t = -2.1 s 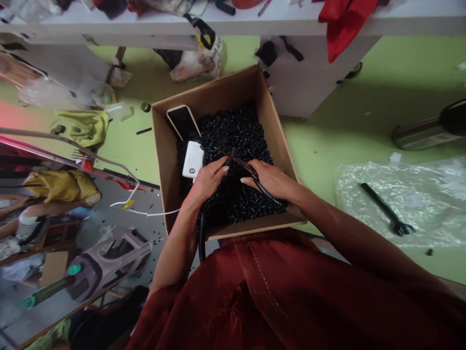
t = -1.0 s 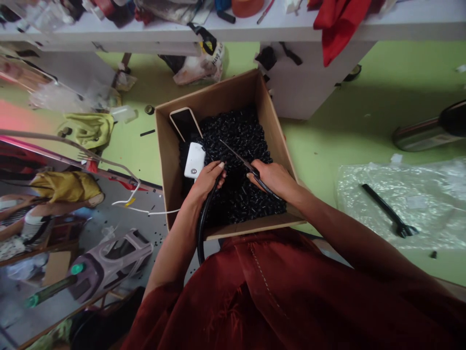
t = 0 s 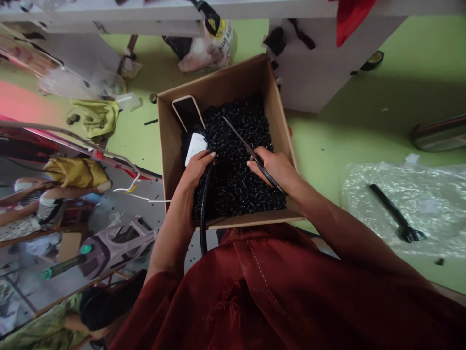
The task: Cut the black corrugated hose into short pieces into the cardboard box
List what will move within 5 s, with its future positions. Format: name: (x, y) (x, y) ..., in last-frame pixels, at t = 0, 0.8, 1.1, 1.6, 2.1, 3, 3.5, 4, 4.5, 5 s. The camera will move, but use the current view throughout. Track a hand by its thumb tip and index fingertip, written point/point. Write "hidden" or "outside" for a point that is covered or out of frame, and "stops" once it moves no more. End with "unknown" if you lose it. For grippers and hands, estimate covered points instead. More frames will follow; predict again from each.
black corrugated hose: (204, 202) (203, 213) (201, 232) (207, 199) (204, 194) (208, 193) (207, 194) (207, 193) (209, 192) (211, 192)
large black-handled scissors: (253, 155) (255, 154) (255, 154) (259, 146) (251, 158) (249, 159) (249, 158) (251, 155) (249, 161) (248, 161)
left hand: (216, 154)/(216, 160) (237, 172)/(243, 171) (239, 187)/(248, 183) (228, 149)/(227, 147) (218, 142)/(215, 144) (220, 141)/(217, 141) (219, 140)/(216, 145) (217, 142)/(213, 140) (223, 144)/(218, 142) (225, 146)/(219, 143)
right hand: (250, 163)/(252, 159) (251, 161)/(254, 156) (251, 161)/(254, 156) (248, 158)/(253, 148) (242, 167)/(248, 156) (243, 169)/(249, 164) (244, 166)/(252, 159) (242, 166)/(249, 155) (239, 172)/(246, 159) (238, 174)/(244, 161)

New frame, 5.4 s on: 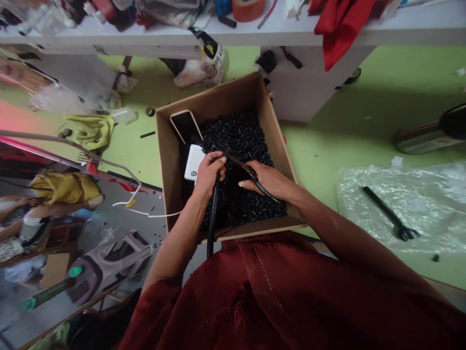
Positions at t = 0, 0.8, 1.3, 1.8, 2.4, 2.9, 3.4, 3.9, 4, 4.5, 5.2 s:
black corrugated hose: (214, 204) (214, 204) (214, 205) (215, 206) (214, 207) (218, 213) (223, 227) (226, 215) (222, 211) (222, 215) (217, 207)
large black-handled scissors: (249, 170) (249, 172) (249, 172) (250, 173) (254, 165) (256, 163) (260, 158) (259, 159) (259, 157) (259, 155) (259, 152)
left hand: (228, 158)/(221, 156) (228, 160)/(222, 157) (228, 160)/(222, 158) (228, 161)/(221, 158) (228, 161)/(226, 156) (241, 177)/(240, 168) (262, 193)/(264, 188) (254, 176)/(253, 176) (247, 173)/(243, 171) (246, 177)/(244, 171) (240, 162)/(242, 169)
right hand: (240, 184)/(244, 171) (247, 179)/(249, 175) (249, 178)/(250, 175) (250, 180)/(250, 175) (251, 171)/(255, 166) (252, 169)/(253, 164) (254, 166)/(254, 163) (255, 167)/(254, 163) (254, 166)/(254, 162) stops

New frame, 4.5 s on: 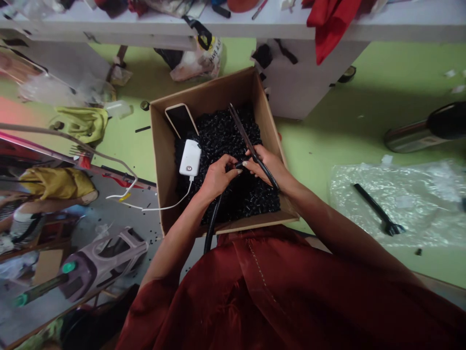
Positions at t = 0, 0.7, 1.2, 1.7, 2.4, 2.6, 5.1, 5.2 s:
black corrugated hose: (216, 209) (210, 201) (214, 204) (215, 204) (206, 238) (195, 248) (249, 194) (249, 195)
left hand: (239, 171)/(238, 166) (233, 156)/(236, 163) (237, 168)/(232, 164) (237, 168)/(233, 167) (259, 202)/(269, 189) (261, 203)/(275, 198) unknown

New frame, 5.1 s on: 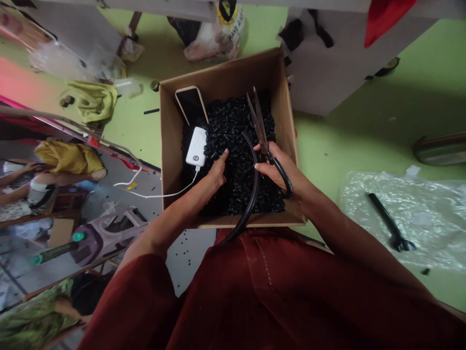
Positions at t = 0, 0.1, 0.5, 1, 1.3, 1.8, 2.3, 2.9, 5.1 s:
black corrugated hose: (255, 193) (254, 193) (255, 190) (241, 197) (222, 194) (191, 203) (185, 213) stops
large black-handled scissors: (266, 148) (265, 148) (265, 149) (256, 152) (265, 145) (264, 149) (256, 146) (253, 142) (236, 166)
right hand: (257, 167)/(254, 152) (257, 167)/(254, 152) (256, 168)/(254, 151) (239, 170)/(246, 153) (252, 158)/(258, 146) (253, 159)/(261, 151) (245, 148)/(255, 143) (247, 150)/(256, 144) (227, 180)/(232, 164)

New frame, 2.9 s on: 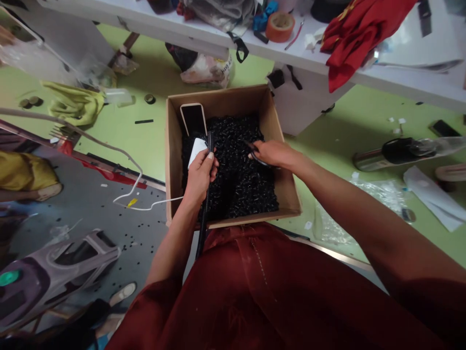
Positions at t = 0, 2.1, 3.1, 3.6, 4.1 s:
black corrugated hose: (205, 206) (196, 211) stops
large black-handled scissors: (254, 150) (242, 169) (244, 169) (246, 172) (247, 174)
left hand: (215, 152)/(217, 151) (219, 155)/(222, 151) (226, 160)/(231, 158) stops
right hand: (250, 155)/(255, 152) (236, 181)/(237, 168) (238, 184)/(238, 167) (238, 185)/(238, 166) (247, 181)/(240, 175)

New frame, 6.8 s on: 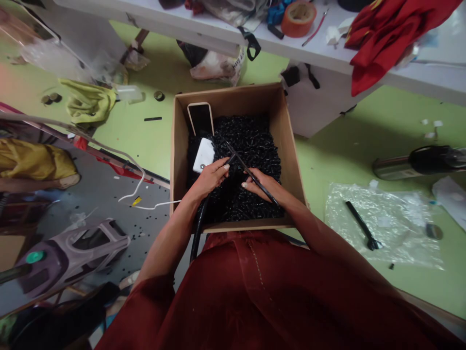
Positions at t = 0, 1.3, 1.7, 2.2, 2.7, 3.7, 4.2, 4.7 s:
left hand: (230, 166)/(234, 160) (230, 169)/(235, 164) (230, 171)/(234, 171) (230, 173)/(229, 178) (229, 168)/(233, 160) (231, 168)/(235, 158) (234, 170)/(239, 165) (232, 172)/(229, 178)
right hand: (243, 186)/(243, 173) (246, 186)/(245, 179) (253, 187)/(247, 182) (253, 187)/(250, 185) (252, 179)/(249, 169) (246, 185)/(247, 169) (252, 183)/(249, 177) (254, 185)/(252, 182)

